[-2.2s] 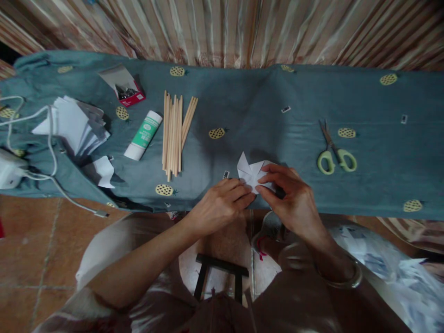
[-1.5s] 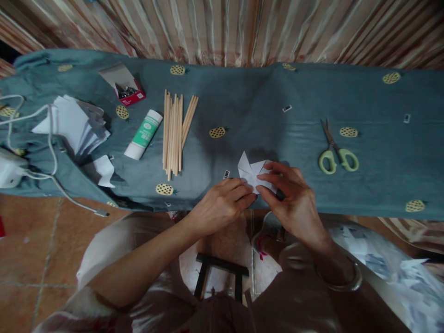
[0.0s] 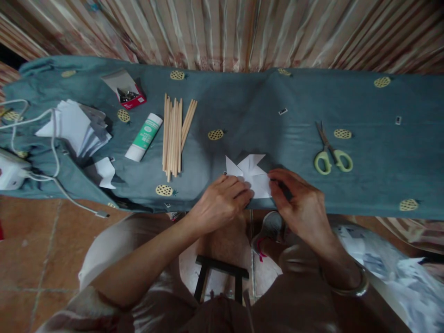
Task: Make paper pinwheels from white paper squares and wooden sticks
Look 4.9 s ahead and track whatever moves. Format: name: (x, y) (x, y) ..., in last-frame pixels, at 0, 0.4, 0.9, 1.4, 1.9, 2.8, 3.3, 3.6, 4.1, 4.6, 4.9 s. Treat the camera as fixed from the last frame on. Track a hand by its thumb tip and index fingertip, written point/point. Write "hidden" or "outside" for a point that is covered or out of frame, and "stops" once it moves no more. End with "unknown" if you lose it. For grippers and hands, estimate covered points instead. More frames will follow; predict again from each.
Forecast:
right hand: (275, 184)/(267, 177) (275, 195)/(264, 189) (263, 193)/(260, 195) (261, 187)/(259, 191) (261, 187)/(259, 190) (259, 187)/(257, 186) (259, 194)/(243, 182) (276, 184)/(266, 169) (273, 183)/(260, 169) (264, 187)/(248, 178) (266, 186)/(249, 177)

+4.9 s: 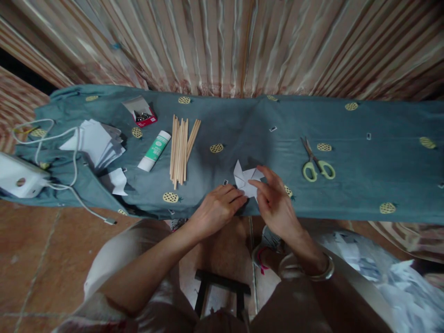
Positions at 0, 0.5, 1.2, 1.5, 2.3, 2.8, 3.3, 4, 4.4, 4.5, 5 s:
red thumbtack box: (144, 117) (144, 117) (144, 117) (144, 117) (144, 117) (144, 117) (146, 118) (158, 121) (160, 120) stops
left hand: (241, 204)/(246, 201) (241, 205)/(246, 200) (241, 205)/(245, 201) (241, 204)/(245, 201) (236, 193)/(240, 188) (138, 132)/(135, 121) (144, 130)/(147, 126) (152, 121)/(152, 121) (152, 117)/(151, 122) (155, 116)/(154, 121) (156, 117)/(154, 121)
right hand: (261, 192)/(246, 185) (261, 194)/(248, 189) (259, 194)/(244, 187) (261, 193)/(246, 186) (259, 177)/(266, 158) (260, 169)/(262, 156) (262, 164)/(261, 155) (262, 160)/(257, 153) (264, 157)/(259, 151) (263, 157)/(259, 150) (263, 156)/(257, 147)

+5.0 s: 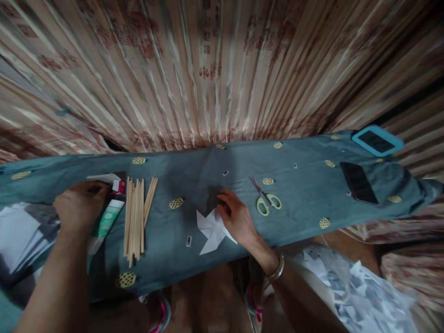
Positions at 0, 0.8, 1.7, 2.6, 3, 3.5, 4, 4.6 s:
metal thumbtack: hidden hidden hidden hidden (96, 184) (164, 224) (200, 245) (217, 238)
left hand: (109, 187)/(107, 190) (110, 190)/(113, 189) (107, 190)/(111, 190) (104, 189)/(108, 189) (94, 185)/(94, 189) (159, 221)/(160, 221) (199, 247)/(199, 248) (204, 241)/(206, 239)
right hand: (221, 206)/(215, 197) (219, 210)/(216, 202) (219, 211)/(216, 203) (220, 210)/(216, 203) (219, 211)/(215, 204) (213, 224)/(207, 220) (203, 252)/(202, 250) (219, 239)/(221, 237)

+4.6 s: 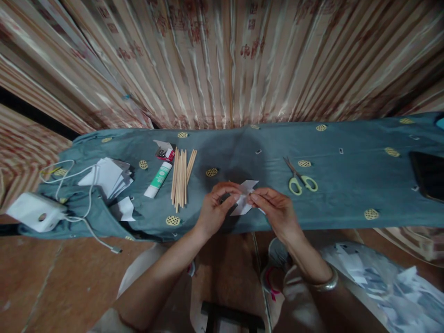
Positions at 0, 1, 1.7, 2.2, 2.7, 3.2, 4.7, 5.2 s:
white paper pinwheel: (244, 197) (234, 189) (237, 187) (243, 193) stops
left hand: (239, 195)/(239, 196) (228, 183)/(231, 184) (244, 194)/(241, 190) (249, 199)/(247, 197) (249, 200)/(248, 198) (249, 201)/(248, 198) (248, 197)/(243, 197) (249, 197)/(243, 192)
right hand: (253, 195)/(253, 197) (247, 202)/(248, 204) (250, 202)/(249, 203) (250, 201)/(249, 201) (250, 202)/(249, 202) (250, 201)/(249, 202) (246, 197)/(246, 195) (246, 198)/(247, 196)

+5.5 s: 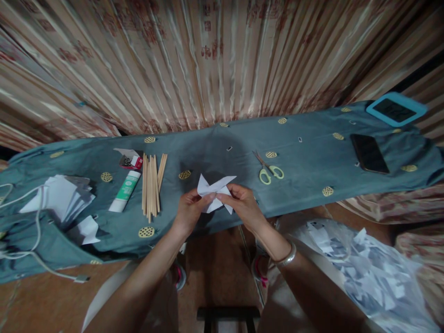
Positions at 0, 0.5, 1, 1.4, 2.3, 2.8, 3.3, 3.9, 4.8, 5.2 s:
white paper pinwheel: (216, 192) (216, 192) (215, 193) (215, 193) (213, 194) (213, 194) (212, 194) (213, 197) (225, 199) (221, 206)
wooden stick: hidden hidden hidden hidden hidden hidden hidden (153, 192) (184, 196) (206, 213)
metal thumbtack: (216, 194) (216, 193) (215, 194) (215, 194) (214, 194) (214, 194) (213, 195) (213, 198) (227, 200) hidden
left hand: (218, 195)/(215, 192) (217, 195)/(214, 193) (218, 196)/(213, 193) (217, 196)/(214, 194) (210, 191)/(210, 193) (151, 181)/(149, 180) (156, 182)/(153, 182) (156, 180)/(153, 180) (190, 196)/(189, 190) (211, 212)/(215, 212)
right hand: (216, 195)/(219, 196) (216, 196)/(219, 197) (215, 196)/(220, 199) (215, 196)/(219, 200) (214, 196)/(217, 198) (215, 196)/(217, 198) (214, 197)/(216, 199) (213, 200)/(218, 203) (228, 205)/(230, 205) (229, 208)/(226, 207)

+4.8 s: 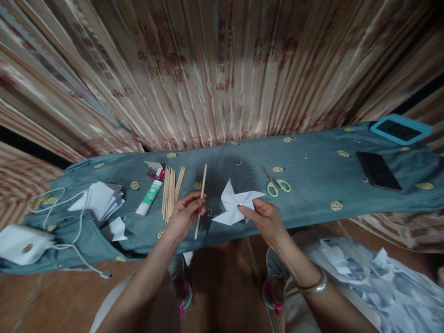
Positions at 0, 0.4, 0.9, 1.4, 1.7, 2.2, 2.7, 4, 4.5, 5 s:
white paper pinwheel: (237, 204) (233, 210) (240, 210) (241, 210) (241, 210) (245, 198) (240, 197) (239, 184) (236, 181) (236, 179)
wooden stick: (201, 201) (220, 215) (231, 223) (231, 224) (232, 225) (226, 230) (223, 231) (226, 221) (226, 217) (225, 216)
metal thumbtack: (238, 205) hidden hidden hidden hidden (245, 199) (240, 196) (240, 184) (237, 181) (236, 179)
left hand: (207, 201)/(205, 197) (225, 214)/(228, 216) (233, 224)/(233, 235) (233, 229)/(234, 239) (233, 228)/(232, 240) (234, 223)/(236, 230) (232, 222)/(235, 219) (231, 222)/(231, 219) (230, 219)/(229, 216) (229, 218)/(229, 215)
right hand: (239, 209)/(241, 210) (240, 211)/(238, 210) (255, 213)/(248, 207) (255, 211)/(249, 206) (252, 211)/(248, 208) (246, 199)/(246, 200) (241, 197)/(242, 197) (250, 186)/(250, 189) (242, 192)/(242, 195) (258, 181)/(257, 191)

